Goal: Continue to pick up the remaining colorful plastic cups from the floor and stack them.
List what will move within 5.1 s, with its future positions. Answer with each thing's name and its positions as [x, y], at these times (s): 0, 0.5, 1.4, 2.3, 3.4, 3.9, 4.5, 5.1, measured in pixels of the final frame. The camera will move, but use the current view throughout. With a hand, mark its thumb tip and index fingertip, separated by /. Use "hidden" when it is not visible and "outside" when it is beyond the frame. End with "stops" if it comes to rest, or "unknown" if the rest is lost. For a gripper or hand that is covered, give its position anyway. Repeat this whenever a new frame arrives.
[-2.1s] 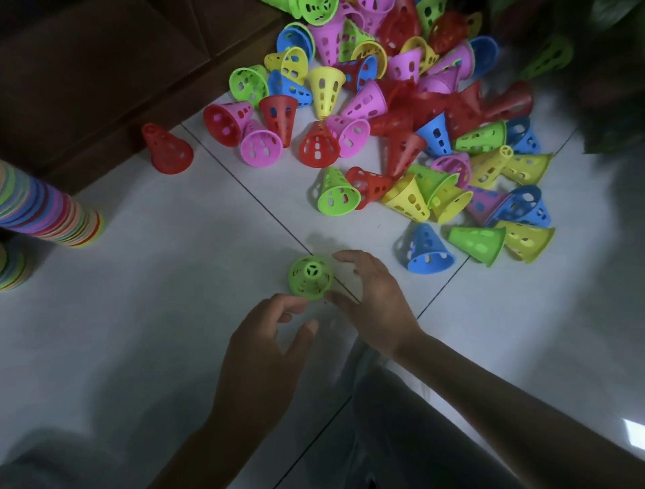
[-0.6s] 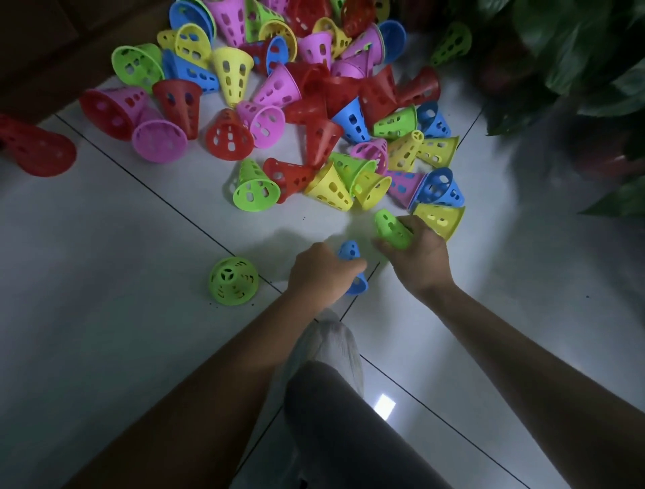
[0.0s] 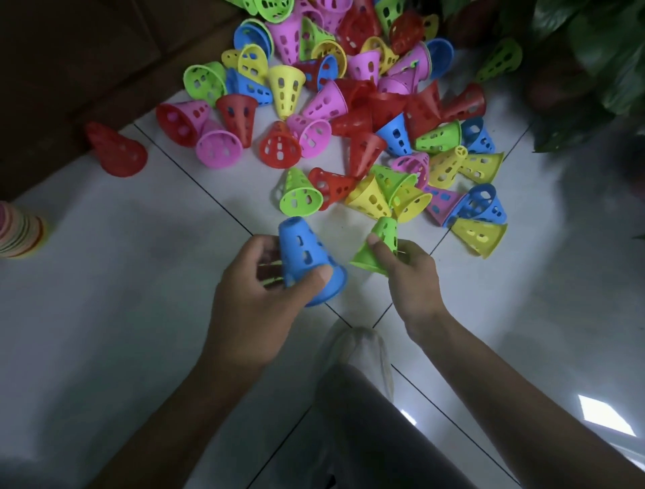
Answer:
blue perforated cup: [307, 260] [276, 278] hidden hidden hidden hidden hidden hidden
green perforated cup: [378, 247] [346, 250] [270, 283] [274, 282] [274, 282] [274, 282] [274, 282] hidden
green perforated cup: [299, 194] [299, 194] [299, 194] [307, 196] [298, 228] [292, 224] [269, 219] [275, 283]
yellow perforated cup: [369, 198] [369, 198] [369, 198] [372, 197] [334, 227] [352, 231] [340, 232] [320, 231]
left hand: [330, 269]/[303, 254] [292, 291]/[273, 265] [227, 308]/[216, 284] [305, 173]/[281, 190] [251, 214]/[251, 215] [292, 241]/[290, 209] [279, 233]/[253, 208] [284, 299]/[278, 267]
right hand: [376, 233]/[375, 246] [339, 244]/[347, 246] [269, 302]/[270, 262] [372, 209]/[395, 183] [327, 245]/[347, 215] [347, 243]/[364, 222] [339, 245]/[354, 229] [321, 250]/[340, 225]

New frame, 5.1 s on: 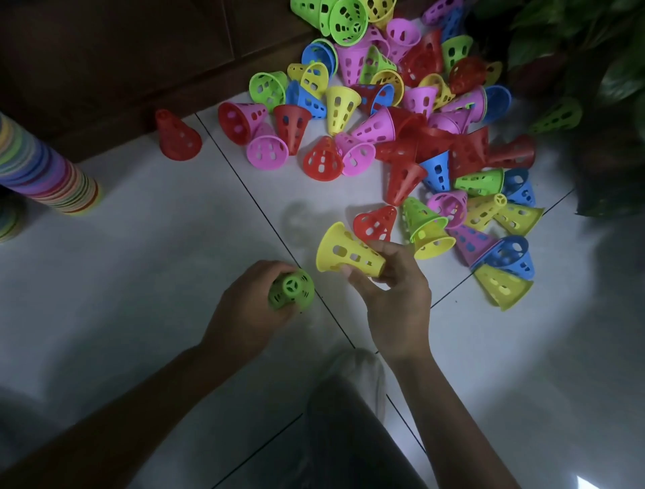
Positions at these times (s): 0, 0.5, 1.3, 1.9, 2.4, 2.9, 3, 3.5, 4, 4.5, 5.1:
yellow perforated cup: [348, 252] [298, 283] [306, 293] [306, 293] [306, 293] [306, 293] [306, 293] hidden hidden hidden hidden
red perforated cup: [376, 224] [376, 224] [376, 224] [388, 250] [382, 239] [306, 253] [300, 267] [306, 279] [322, 290] hidden hidden
nested green and yellow cups: [425, 227] [425, 227] [425, 227] [427, 226] [433, 235] [430, 237] [430, 237] [412, 232] [308, 251] [302, 278] [302, 278]
left hand: [298, 307]/[298, 275] [265, 284]/[268, 258] [340, 220]/[342, 214] [402, 239]/[376, 222] [389, 243]/[371, 239] [310, 270]/[305, 234] [306, 285]/[302, 246] [309, 296]/[304, 262] [280, 283]/[271, 263] [263, 271]/[265, 260] [327, 185]/[326, 152]
right hand: [343, 269]/[366, 248] [306, 303]/[306, 264] [413, 224]/[445, 208] [400, 234]/[440, 223] [404, 245]/[439, 244] [402, 249]/[435, 255] [402, 248]/[434, 254] [389, 243]/[403, 247] [279, 280]/[316, 239] [292, 303]/[320, 255] [416, 218]/[438, 195]

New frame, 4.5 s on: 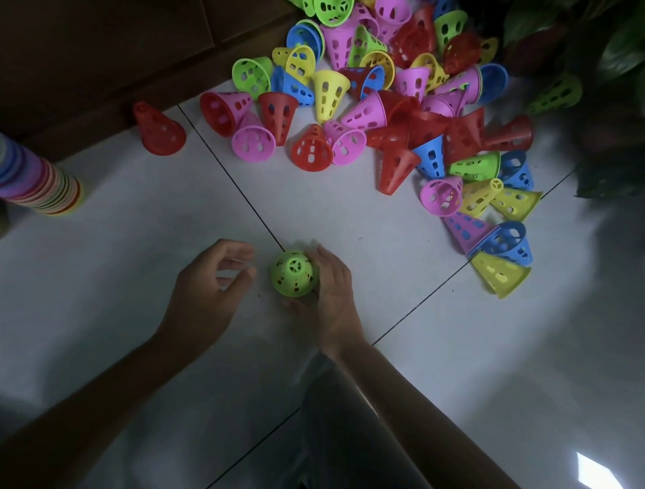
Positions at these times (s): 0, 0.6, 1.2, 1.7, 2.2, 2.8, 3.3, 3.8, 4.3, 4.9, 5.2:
red perforated cup: [311, 149] [311, 149] [309, 168] [284, 194] [269, 189] [296, 274] [296, 278] hidden hidden hidden hidden
pink perforated cup: [442, 196] [442, 196] [425, 206] [409, 219] [407, 223] [381, 232] [330, 238] [296, 282] stops
pink perforated cup: [253, 139] [253, 139] [253, 139] [253, 139] [253, 139] [253, 139] [253, 139] [253, 139] [253, 139] [264, 140] [262, 159]
left hand: [252, 268]/[253, 256] [315, 176]/[314, 141] [318, 190]/[313, 160] [294, 214]/[273, 182] [288, 194]/[277, 197] [293, 297]/[290, 254] [288, 296]/[289, 260] [246, 280]/[250, 267] [251, 233]/[254, 216] [284, 151]/[266, 120] [277, 171]/[264, 149]
right hand: [284, 299]/[311, 249] [409, 207]/[431, 182] [405, 221]/[423, 193] [397, 224]/[421, 218] [395, 227]/[408, 230] [369, 231]/[378, 234] [313, 253]/[338, 226] [282, 298]/[297, 261] [347, 226]/[355, 216] [369, 190]/[381, 172] [370, 195]/[379, 179]

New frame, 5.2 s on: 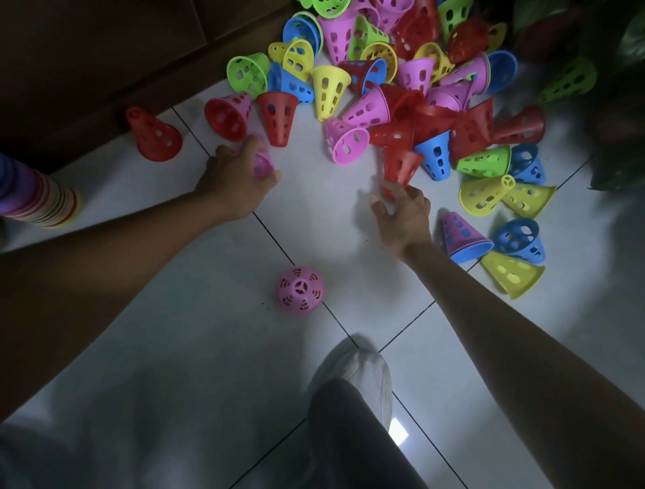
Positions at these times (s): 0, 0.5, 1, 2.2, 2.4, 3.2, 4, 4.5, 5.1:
pink perforated cup: [261, 162] [250, 211] [281, 231] hidden hidden hidden hidden hidden hidden
red perforated cup: [400, 168] [401, 213] [391, 217] [290, 289] [296, 292] [300, 290] [300, 290] [300, 290] hidden
nested pink and red cups: [229, 116] [229, 116] [229, 116] [229, 116] [229, 116] [250, 102] [239, 133] [278, 184] [304, 358]
pink perforated cup: [346, 141] [346, 141] [346, 141] [346, 141] [346, 141] [346, 141] [345, 150] [342, 194] [353, 222]
left hand: [277, 174]/[263, 152] [254, 225]/[237, 208] [297, 250]/[287, 218] [258, 268]/[259, 239] [258, 256]/[261, 230] [270, 124]/[257, 91] [230, 163]/[228, 135] [292, 220]/[284, 201] [308, 316]/[297, 266]
right hand: [374, 196]/[383, 178] [387, 243]/[395, 226] [400, 247]/[398, 237] [290, 303]/[289, 290] [288, 302]/[286, 280] [333, 159]/[347, 111] [330, 158]/[356, 135] [349, 187]/[340, 192] [334, 252]/[342, 233]

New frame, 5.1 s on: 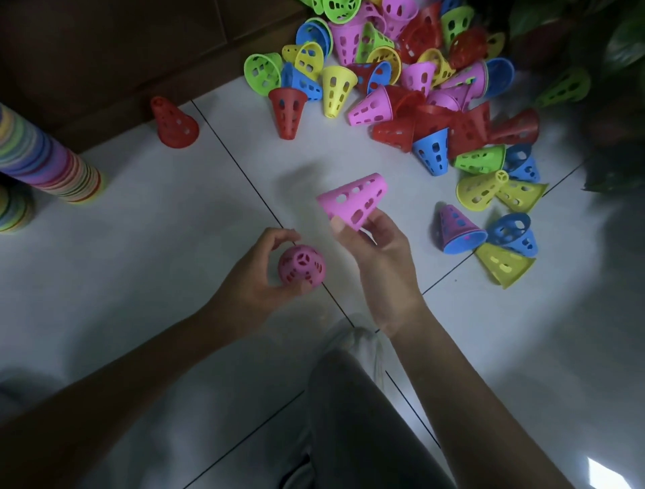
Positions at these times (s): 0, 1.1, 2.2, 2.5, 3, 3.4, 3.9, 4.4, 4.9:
pink perforated cup: [353, 200] [302, 268] [302, 268] [302, 268] [302, 268] hidden hidden hidden hidden
nested pink and blue cups: [459, 230] [459, 230] [355, 199] [349, 201] [351, 196] [348, 195] [327, 226] [303, 266] [303, 270]
red perforated cup: [174, 123] [174, 123] [192, 139] [198, 155] [236, 183] [294, 252] [291, 266] hidden hidden
left hand: [308, 285]/[299, 241] [259, 238]/[258, 220] [199, 147]/[180, 111] [204, 168]/[195, 137] [254, 192]/[225, 148] [306, 273]/[294, 213] [301, 286]/[283, 225] [265, 247]/[260, 232] [280, 193]/[277, 184]
right hand: [334, 222]/[342, 209] [432, 235]/[466, 208] [334, 208]/[354, 199] [327, 211]/[346, 200] [359, 186]/[343, 196] [344, 195]/[335, 202] [296, 259]/[328, 210] [276, 299]/[304, 240] [363, 197]/[374, 180]

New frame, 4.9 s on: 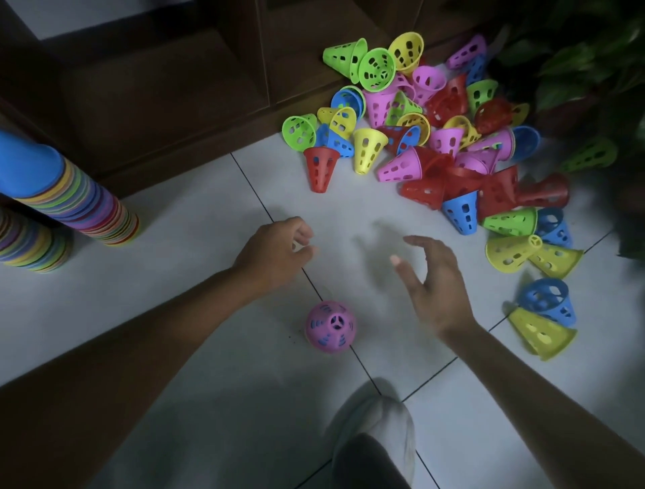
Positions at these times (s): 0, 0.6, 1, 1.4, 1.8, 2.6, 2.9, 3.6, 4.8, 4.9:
red perforated cup: [321, 167] [321, 167] [330, 169] [327, 174] [323, 202] [320, 263] [327, 297] [345, 335] hidden hidden
red perforated cup: [422, 193] [422, 193] [422, 193] [422, 193] [415, 198] [381, 240] [392, 253] [375, 266] [337, 327] [339, 328]
blue cup and red cup pair: [462, 212] [462, 212] [442, 209] [438, 210] [441, 215] [402, 269] [408, 284] [397, 292] stops
left hand: [313, 249]/[310, 240] [318, 194]/[309, 138] [321, 198]/[320, 149] [336, 195]/[320, 162] [329, 220]/[316, 188] [319, 281]/[315, 255] [326, 321]/[320, 278] [387, 286]/[350, 213] [354, 352]/[343, 309] [359, 342]/[342, 306]
right hand: [396, 259]/[406, 241] [438, 198]/[474, 162] [423, 210]/[456, 181] [415, 206]/[458, 184] [420, 218]/[455, 198] [379, 269]/[416, 245] [386, 280]/[427, 258] [362, 301]/[412, 263] [383, 309]/[423, 279] [379, 310]/[423, 278]

